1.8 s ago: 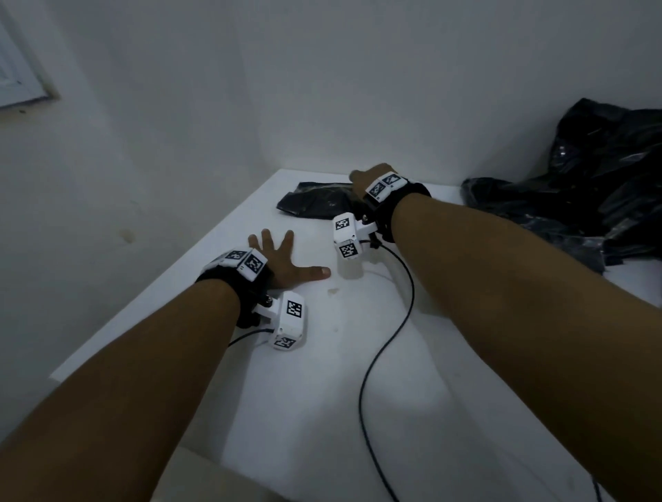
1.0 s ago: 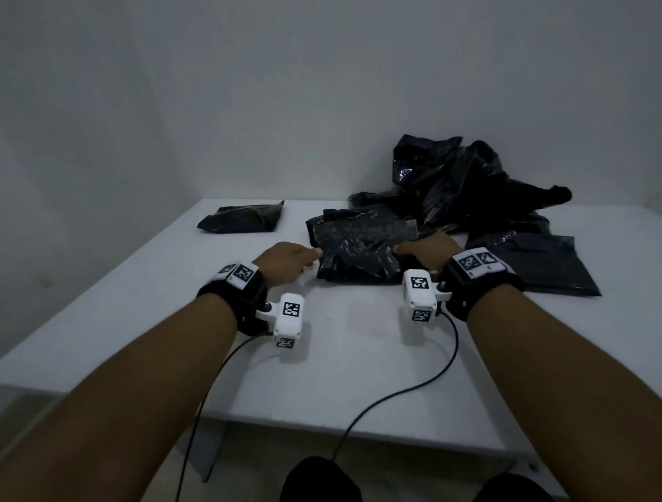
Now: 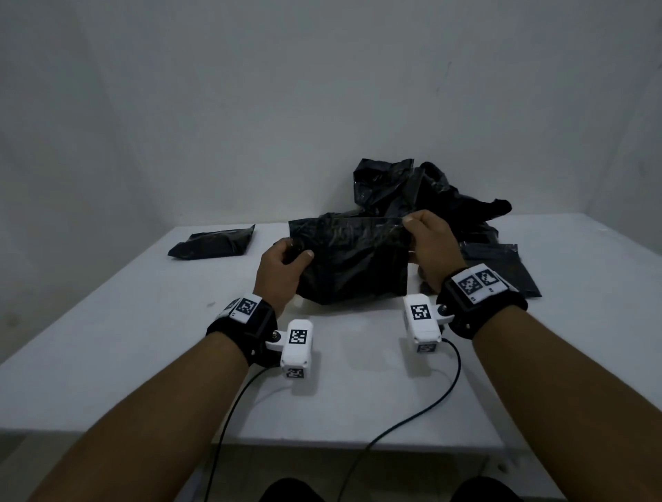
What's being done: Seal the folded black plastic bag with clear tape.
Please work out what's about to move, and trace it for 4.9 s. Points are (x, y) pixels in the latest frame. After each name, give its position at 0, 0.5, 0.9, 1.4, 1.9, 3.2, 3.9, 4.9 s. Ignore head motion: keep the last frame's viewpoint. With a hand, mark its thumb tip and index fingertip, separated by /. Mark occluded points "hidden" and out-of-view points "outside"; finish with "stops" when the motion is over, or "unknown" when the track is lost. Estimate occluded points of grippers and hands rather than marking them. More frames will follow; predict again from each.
black plastic bag with shiny flap: (350, 259) (356, 240) (379, 229) (382, 235) (379, 246) (379, 237) (343, 219) (338, 254)
left hand: (311, 252)/(310, 249) (323, 205)/(329, 199) (343, 150)/(367, 151) (356, 196)/(346, 189) (349, 216)/(352, 210) (334, 308)/(337, 296) (320, 246)/(325, 242) (313, 194)/(321, 207)
right hand: (401, 219)/(399, 230) (378, 188)/(391, 199) (389, 169)/(387, 172) (414, 152)/(407, 155) (410, 194)/(398, 195) (356, 130)/(358, 131) (434, 97)/(430, 118) (405, 271)/(403, 259)

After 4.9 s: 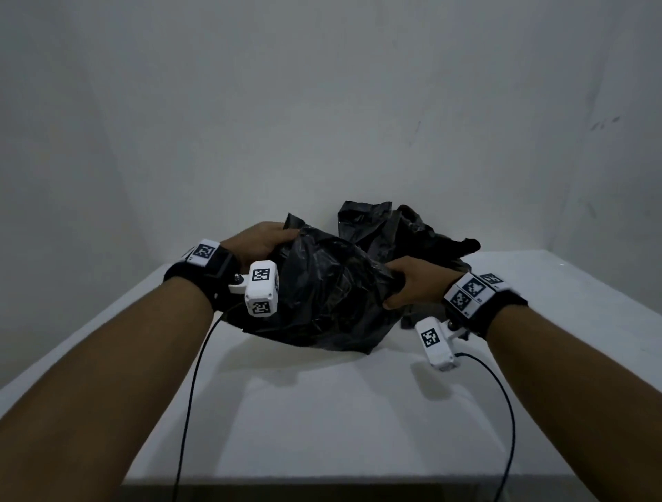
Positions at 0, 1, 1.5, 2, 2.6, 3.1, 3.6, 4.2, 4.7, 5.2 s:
black plastic bag with shiny flap: (323, 290) (340, 245) (346, 269) (353, 267) (359, 274) (365, 294) (368, 321) (354, 306) (359, 302) (359, 302)
left hand: (299, 236)/(306, 247) (276, 225)/(281, 236) (316, 244)/(323, 237) (308, 213)/(327, 226) (325, 281)/(330, 260) (325, 285)/(328, 258) (327, 308)/(335, 292) (308, 291)/(315, 284) (318, 265)/(331, 281) (318, 274)/(324, 274)
right hand: (384, 305)/(382, 294) (389, 292)/(389, 283) (383, 266)/(375, 267) (401, 220)/(398, 226) (401, 214)/(398, 214) (404, 233)/(403, 224) (413, 273)/(412, 269) (392, 283)/(398, 277) (390, 282)/(386, 284) (400, 262)/(409, 276)

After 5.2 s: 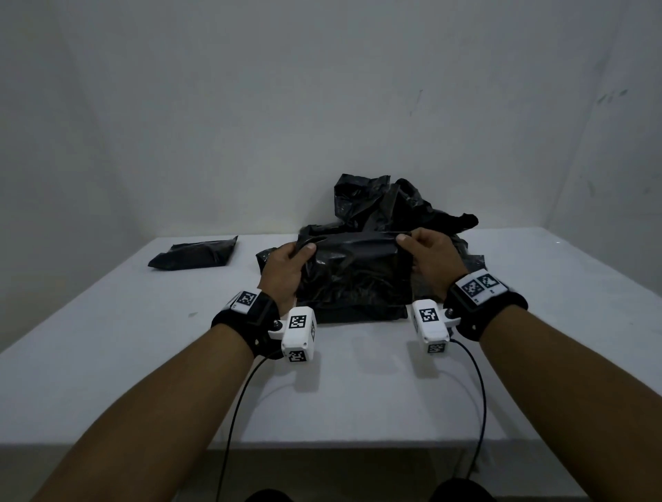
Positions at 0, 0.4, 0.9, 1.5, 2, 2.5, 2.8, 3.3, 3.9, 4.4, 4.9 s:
black plastic bag with shiny flap: (355, 275) (362, 276) (364, 276) (371, 286) (354, 246) (354, 254) (358, 264) (359, 267) (385, 275) (450, 277) (522, 323)
left hand: (313, 247)/(320, 247) (313, 250)/(317, 251) (327, 251)/(331, 247) (351, 288)/(381, 259) (338, 264)/(338, 225) (341, 262)/(331, 212) (341, 264)/(329, 212) (343, 269)/(337, 214) (368, 285)/(361, 220) (430, 291)/(420, 220) (504, 336)/(494, 253)
right hand: (397, 235)/(406, 250) (405, 230)/(409, 246) (400, 220)/(404, 236) (378, 213)/(388, 229) (374, 262)/(373, 257) (373, 276)/(376, 247) (381, 282)/(375, 258) (381, 302)/(377, 257) (407, 323)/(406, 265) (496, 333)/(492, 340) outside

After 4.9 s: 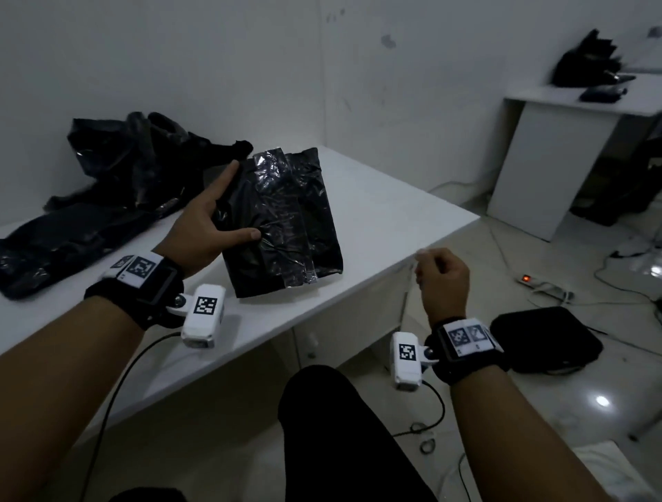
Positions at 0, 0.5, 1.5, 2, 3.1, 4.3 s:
black plastic bag with shiny flap: (279, 221) (325, 240) (334, 249) (307, 248) (187, 266) (162, 253)
strip of clear tape: (411, 282) (423, 281) (421, 268) (419, 227) (233, 173) (178, 193)
left hand: (263, 237)/(240, 165) (309, 253)/(292, 182) (316, 260)/(306, 188) (296, 260)/(276, 184) (164, 280)/(132, 202) (153, 267)/(99, 183)
right hand: (420, 255)/(417, 265) (437, 270)/(434, 265) (427, 279)/(427, 274) (424, 235)/(427, 227) (236, 218)/(209, 140) (180, 197)/(208, 211)

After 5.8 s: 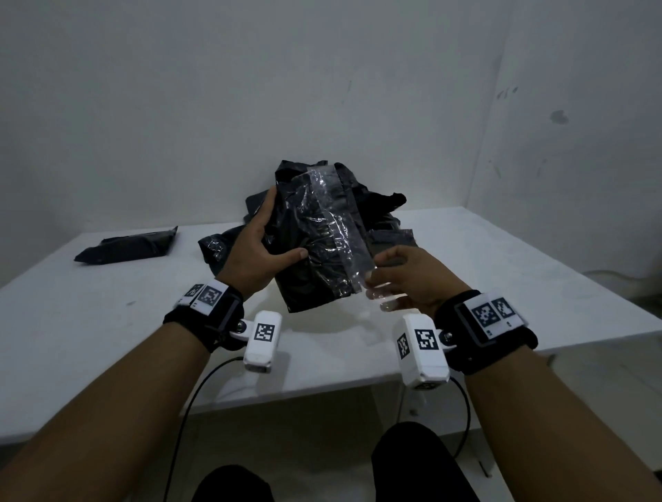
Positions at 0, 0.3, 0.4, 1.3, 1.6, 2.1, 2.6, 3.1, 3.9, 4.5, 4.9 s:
black plastic bag with shiny flap: (319, 240) (317, 242) (317, 242) (308, 218) (305, 213) (310, 232) (302, 251) (303, 247) (309, 249) (306, 254) (303, 251)
strip of clear tape: (343, 228) (342, 230) (342, 229) (338, 205) (340, 202) (328, 209) (314, 217) (309, 217) (309, 221) (306, 225) (304, 224)
left hand: (304, 252)/(274, 189) (303, 252)/(271, 191) (304, 254)/(272, 192) (304, 235)/(252, 186) (304, 233)/(247, 188) (261, 217)/(254, 214) (271, 232)/(274, 230) (268, 227)/(270, 227) (249, 216)/(277, 225) (247, 242)/(247, 231) (253, 227)/(246, 227)
right hand: (366, 276)/(372, 264) (363, 281)/(373, 270) (362, 281)/(373, 272) (363, 242)/(358, 247) (352, 229)/(339, 234) (344, 220)/(343, 231) (346, 218)/(339, 237) (370, 208)/(379, 219) (363, 220)/(357, 221) (361, 216)/(360, 217) (359, 214)/(358, 216)

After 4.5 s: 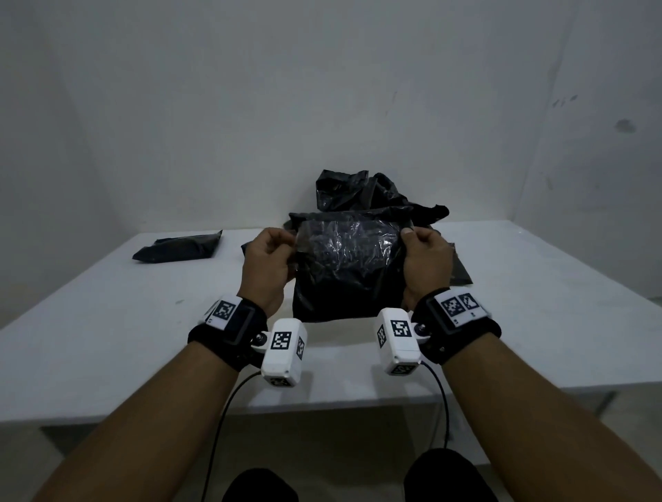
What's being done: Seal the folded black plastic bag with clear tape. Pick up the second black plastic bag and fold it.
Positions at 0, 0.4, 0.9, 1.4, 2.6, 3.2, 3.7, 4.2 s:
black plastic bag with shiny flap: (348, 265) (344, 261) (337, 268) (330, 270) (256, 252) (195, 222) (171, 228) (166, 234)
strip of clear tape: (349, 236) (346, 235) (336, 241) (329, 245) (267, 235) (204, 214) (176, 221) (173, 230)
left hand: (291, 250)/(292, 240) (298, 236)/(291, 236) (281, 223)/(303, 233) (288, 224)/(303, 237) (220, 235)/(232, 247) (171, 299)/(128, 277) (168, 304)/(129, 279) (170, 304)/(131, 279)
right hand: (405, 229)/(403, 230) (403, 227)/(401, 229) (378, 226)/(373, 244) (365, 235)/(362, 240) (292, 254)/(287, 252) (213, 217)/(225, 228) (190, 224)/(196, 221) (197, 238)/(199, 226)

